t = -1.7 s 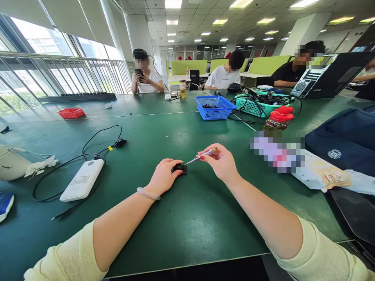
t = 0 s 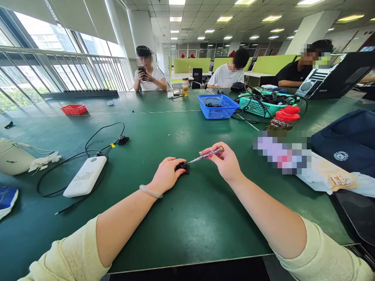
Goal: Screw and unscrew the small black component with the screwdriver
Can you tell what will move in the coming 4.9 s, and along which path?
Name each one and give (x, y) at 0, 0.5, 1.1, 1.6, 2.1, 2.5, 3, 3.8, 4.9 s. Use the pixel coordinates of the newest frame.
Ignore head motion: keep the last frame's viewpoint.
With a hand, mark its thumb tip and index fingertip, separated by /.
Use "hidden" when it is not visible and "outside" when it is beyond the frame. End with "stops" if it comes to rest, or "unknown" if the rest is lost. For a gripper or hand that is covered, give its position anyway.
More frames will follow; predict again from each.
small screwdriver with clear handle: (206, 155) (200, 160) (207, 155) (209, 155) (208, 155) (206, 156) (204, 155) (207, 157) (195, 155)
left hand: (182, 169)/(185, 161) (183, 171)/(187, 163) (186, 170)/(183, 162) (185, 170)/(187, 161) (186, 170)/(187, 163) (186, 170)/(187, 163) (185, 171)/(185, 155) (187, 175)/(187, 162) (186, 178)/(187, 160)
right hand: (206, 151)/(212, 153) (204, 152)/(206, 152) (209, 149)/(212, 147) (210, 149)/(214, 148) (210, 148)/(214, 149) (207, 150)/(211, 151) (208, 148)/(212, 150) (209, 149)/(212, 148) (197, 154)/(194, 140)

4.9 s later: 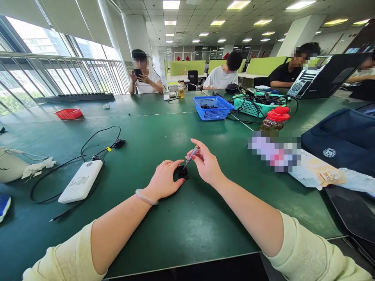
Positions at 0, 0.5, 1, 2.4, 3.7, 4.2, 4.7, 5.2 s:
small black component: (180, 173) (182, 172) (181, 172) (178, 172) (116, 155) (119, 155) stops
left hand: (183, 180)/(184, 162) (183, 179)/(183, 160) (183, 180)/(183, 160) (179, 174)/(182, 165) (115, 161)/(112, 149) unknown
right hand: (193, 156)/(189, 142) (191, 162)/(187, 151) (194, 162)/(187, 151) (196, 156)/(196, 150) stops

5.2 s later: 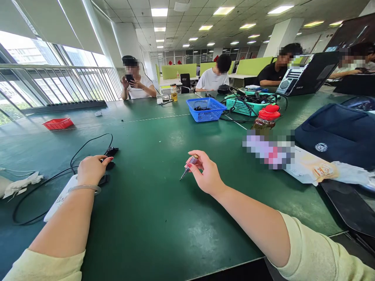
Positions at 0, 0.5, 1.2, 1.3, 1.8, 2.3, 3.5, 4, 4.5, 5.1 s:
oblong black plastic piece: (103, 180) (103, 180) (103, 180) (103, 180) (103, 180) (103, 180) (103, 180) (103, 180) (106, 176) (108, 164)
left hand: (111, 157)/(106, 159) (111, 159)/(105, 159) (105, 158)/(106, 158) (104, 159)/(107, 156) (108, 162)/(115, 153) (108, 161)/(112, 154) (106, 163)/(110, 159) (108, 160)/(104, 156) (112, 175)/(102, 173) (108, 157)/(106, 151)

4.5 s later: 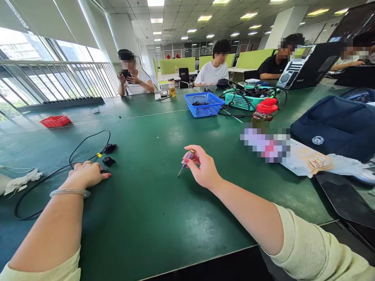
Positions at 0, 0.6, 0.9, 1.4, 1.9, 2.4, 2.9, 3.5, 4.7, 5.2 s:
small black component: (108, 162) (108, 162) (108, 162) (110, 160) (108, 161) (107, 161) (109, 160) (171, 176) (172, 177) (177, 179)
oblong black plastic piece: (104, 173) (106, 161) (107, 154) hidden hidden hidden hidden hidden hidden hidden
left hand: (110, 171)/(101, 169) (106, 154)/(103, 148) (110, 157)/(109, 149) (109, 160)/(112, 150) (108, 164)/(110, 148) (110, 164)/(105, 145) (116, 157)/(109, 146) (175, 182)/(176, 167) (174, 185)/(178, 164) (182, 182)/(181, 173)
right hand: (186, 160)/(184, 151) (186, 159)/(184, 151) (186, 159)/(183, 151) (186, 160)/(184, 151) (186, 160)/(184, 151) (186, 160)/(184, 151) (185, 160)/(183, 151) (187, 160)/(184, 151) (187, 159)/(185, 150) (195, 156)/(197, 145)

